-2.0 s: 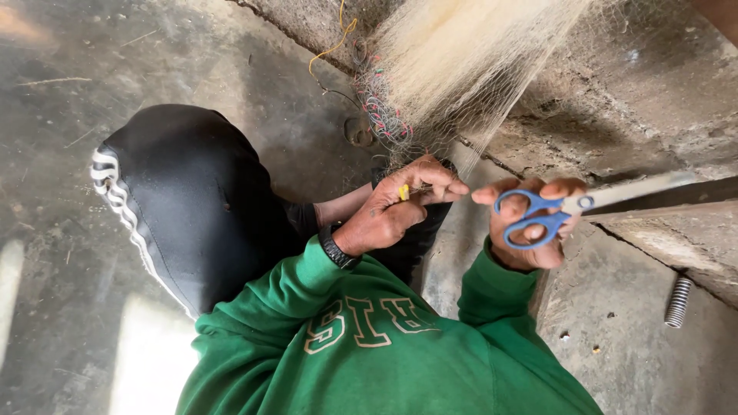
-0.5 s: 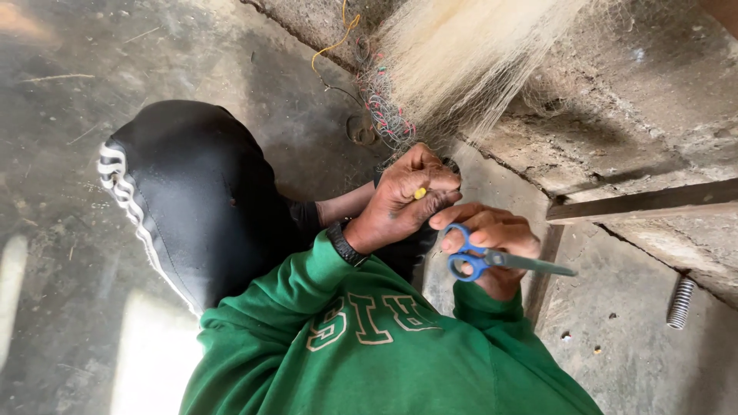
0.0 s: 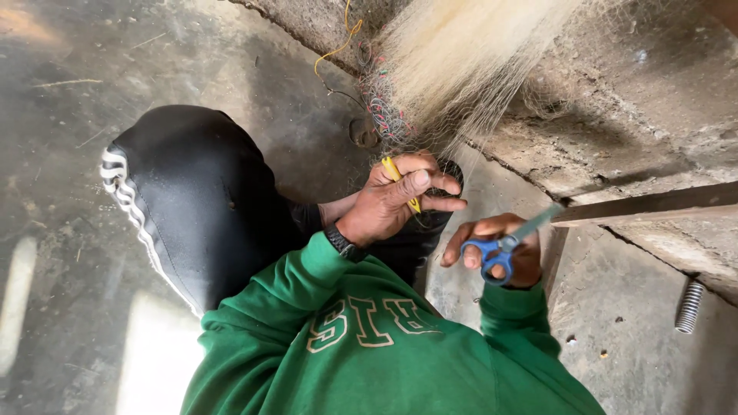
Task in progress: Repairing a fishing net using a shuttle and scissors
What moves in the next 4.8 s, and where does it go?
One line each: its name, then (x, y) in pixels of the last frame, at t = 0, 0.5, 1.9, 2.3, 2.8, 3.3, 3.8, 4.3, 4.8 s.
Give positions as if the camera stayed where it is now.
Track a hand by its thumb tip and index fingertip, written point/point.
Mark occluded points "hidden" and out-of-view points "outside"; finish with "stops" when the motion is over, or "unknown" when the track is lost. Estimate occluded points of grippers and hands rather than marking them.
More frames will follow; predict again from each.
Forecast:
blue-handled scissors: (506, 244) (465, 227) (506, 225) (413, 209) (402, 210) (390, 211) (378, 212) stops
yellow netting shuttle: (401, 184) (397, 183) (392, 173) (369, 154) (385, 196) (375, 172) (385, 209) (408, 195) (415, 220)
cream nylon fishing net: (455, 67) (453, 69) (461, 66) (450, 69) (453, 89) (442, 83) (444, 90) (443, 97) (439, 94)
left hand: (427, 178)/(435, 174) (420, 173)/(427, 168) (412, 157)/(421, 145) (392, 156)/(390, 138) (408, 192)/(409, 181) (392, 174)/(389, 172) (387, 172)/(385, 170) (391, 171)/(390, 174) (365, 157)/(363, 157)
right hand: (494, 275)/(479, 238) (481, 261)/(445, 239) (498, 251)/(480, 225) (418, 216)/(415, 197) (373, 217)/(379, 215) (376, 209)/(381, 215) (391, 226)/(400, 231) (434, 187)/(432, 193) (407, 206)/(400, 196)

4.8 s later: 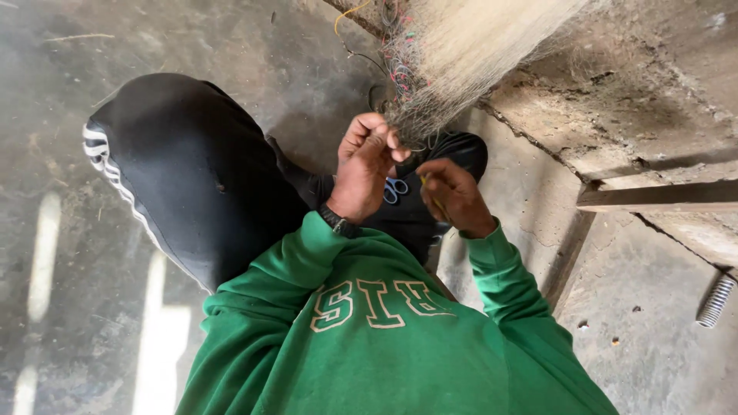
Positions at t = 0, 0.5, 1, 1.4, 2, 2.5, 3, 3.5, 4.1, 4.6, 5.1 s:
yellow netting shuttle: (434, 196) (402, 174) (370, 152) (363, 125) stops
cream nylon fishing net: (473, 55) (470, 52) (492, 51) (532, 34) (530, 58) (537, 41) (566, 38) (588, 46) (536, 55) (549, 49) (566, 39)
left hand: (384, 125)/(382, 126) (343, 108)/(344, 107) (329, 124)/(331, 114) (299, 138)/(294, 87) (328, 111)/(310, 66) (366, 137)/(430, 163) (358, 123)/(386, 131) (314, 82)/(377, 93) (222, 51)/(272, 52) (337, 167)/(360, 155) (331, 139)/(374, 126)
right hand: (427, 181)/(419, 169) (395, 152)/(399, 154) (395, 170)/(378, 158) (501, 160)/(481, 151) (510, 224)/(486, 227) (427, 189)/(413, 169) (416, 199)/(406, 146) (508, 126)/(486, 65) (535, 163)/(531, 158) (406, 243)/(391, 167) (399, 236)/(381, 142)

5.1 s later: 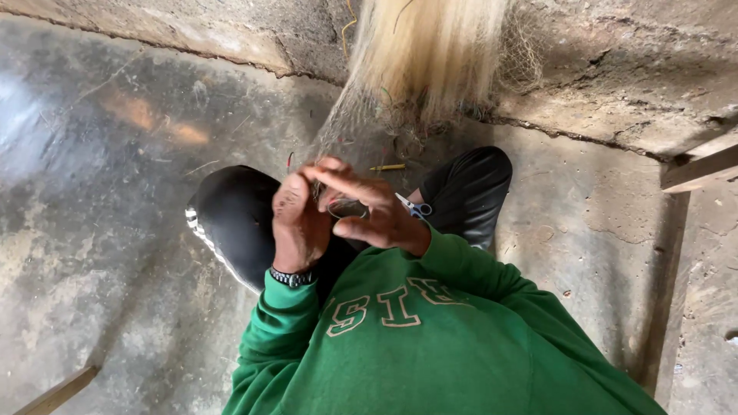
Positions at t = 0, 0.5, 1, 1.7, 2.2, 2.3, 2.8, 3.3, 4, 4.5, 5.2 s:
cream nylon fishing net: (421, 69) (406, 81) (387, 114) (398, 88) (397, 89) (403, 86) (395, 86) (410, 98) (410, 96) (397, 96) (433, 100)
left hand: (292, 179)/(325, 165) (220, 187)/(245, 177) (267, 167)/(289, 159) (333, 188)/(358, 174) (291, 201)/(308, 190) (287, 199)/(304, 188) (256, 204)/(268, 183) (246, 165)/(266, 147) (289, 188)/(308, 181) (228, 205)/(244, 198) (276, 178)/(294, 168)
right hand: (339, 229)/(317, 172) (404, 129)/(355, 117) (530, 194)/(494, 188) (342, 217)/(329, 179) (358, 209)/(340, 180) (369, 194)/(346, 178) (472, 116)/(451, 88) (446, 219)/(436, 202) (365, 210)/(352, 184) (423, 118)/(382, 100) (444, 228)/(420, 202)

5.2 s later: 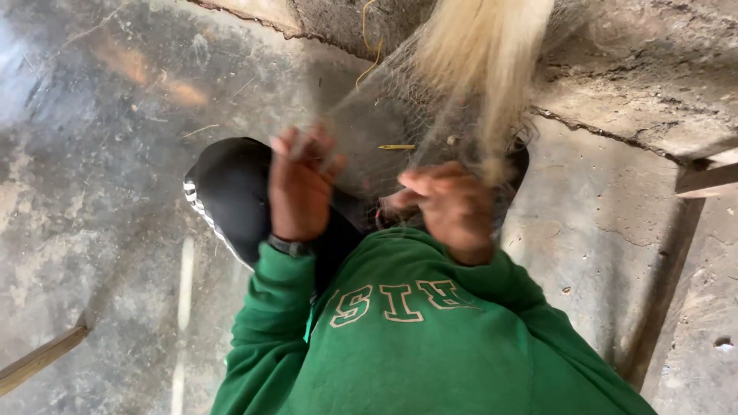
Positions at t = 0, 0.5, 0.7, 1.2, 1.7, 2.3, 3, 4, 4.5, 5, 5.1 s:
cream nylon fishing net: (467, 71) (449, 67) (439, 69) (416, 77) (414, 86) (434, 92) (433, 89) (438, 74) (455, 64) stops
left hand: (283, 146)/(303, 137) (327, 141)/(363, 133) (301, 142)/(325, 132) (266, 137)/(290, 128) (230, 126)/(252, 116) (241, 141)/(266, 133) (212, 132)/(228, 118) (169, 131)/(181, 109) (332, 166)/(359, 167) (371, 159)/(398, 137) (362, 151)/(383, 133)
right hand: (465, 216)/(440, 186) (370, 197)/(359, 155) (350, 200)/(350, 158) (415, 128)/(382, 121) (435, 160)/(420, 168) (554, 145)/(539, 146) (654, 139)/(644, 115) (571, 101)/(553, 72) (502, 172)/(465, 128) (374, 197)/(359, 158) (372, 197)/(356, 158)

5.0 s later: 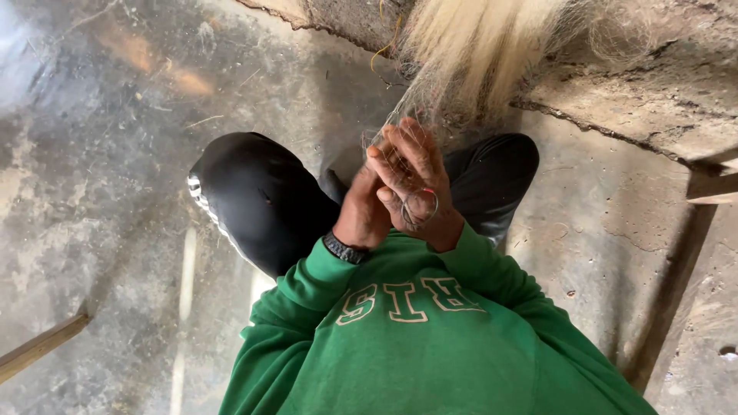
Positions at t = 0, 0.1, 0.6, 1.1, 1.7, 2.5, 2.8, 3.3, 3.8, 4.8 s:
cream nylon fishing net: (473, 60) (473, 61) (461, 60) (448, 61) (459, 74) (473, 64) (475, 58) (472, 60) (446, 69) (432, 106)
left hand: (380, 156)/(407, 134) (371, 148)/(393, 130) (279, 146)/(295, 141) (229, 161)/(241, 156) (215, 127)/(224, 123) (351, 181)/(383, 183) (377, 169)/(419, 165) (352, 167)/(361, 171) (341, 164)/(346, 167) (357, 158)/(365, 161)
right hand: (382, 195)/(368, 154) (380, 195)/(365, 155) (400, 189)/(374, 136) (461, 110)/(403, 93) (658, 175)/(645, 167) (400, 201)/(390, 148) (383, 189)/(374, 143) (404, 174)/(386, 134) (487, 147)/(464, 145) (476, 156)/(471, 160)

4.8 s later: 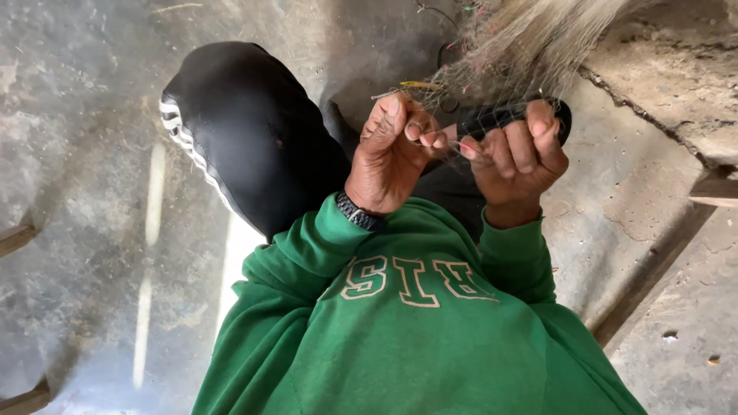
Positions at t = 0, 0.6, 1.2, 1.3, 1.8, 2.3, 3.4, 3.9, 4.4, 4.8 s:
blue-handled scissors: hidden hidden hidden hidden (453, 177) (455, 139) (460, 223) (398, 258) (430, 250) (454, 216)
cream nylon fishing net: (519, 48) (500, 79) (503, 44) (505, 38) (510, 22) (508, 26) (515, 20) (504, 21) (512, 20) (501, 23)
left hand: (399, 103)/(408, 109) (402, 94)/(407, 106) (377, 116)/(389, 118) (374, 112)/(387, 114) (364, 105)/(372, 98) (375, 112)/(388, 114) (376, 107)/(386, 110) (379, 104)/(396, 116) (380, 102)/(395, 114) (373, 98)/(385, 110)
right hand: (549, 128)/(544, 133) (532, 124)/(527, 121) (429, 134)/(411, 128) (432, 116)/(414, 122) (442, 187)/(446, 181) (416, 126)/(410, 107) (456, 209)/(429, 220) (395, 255)/(394, 253) (436, 256)/(409, 239) (452, 244)/(430, 217)

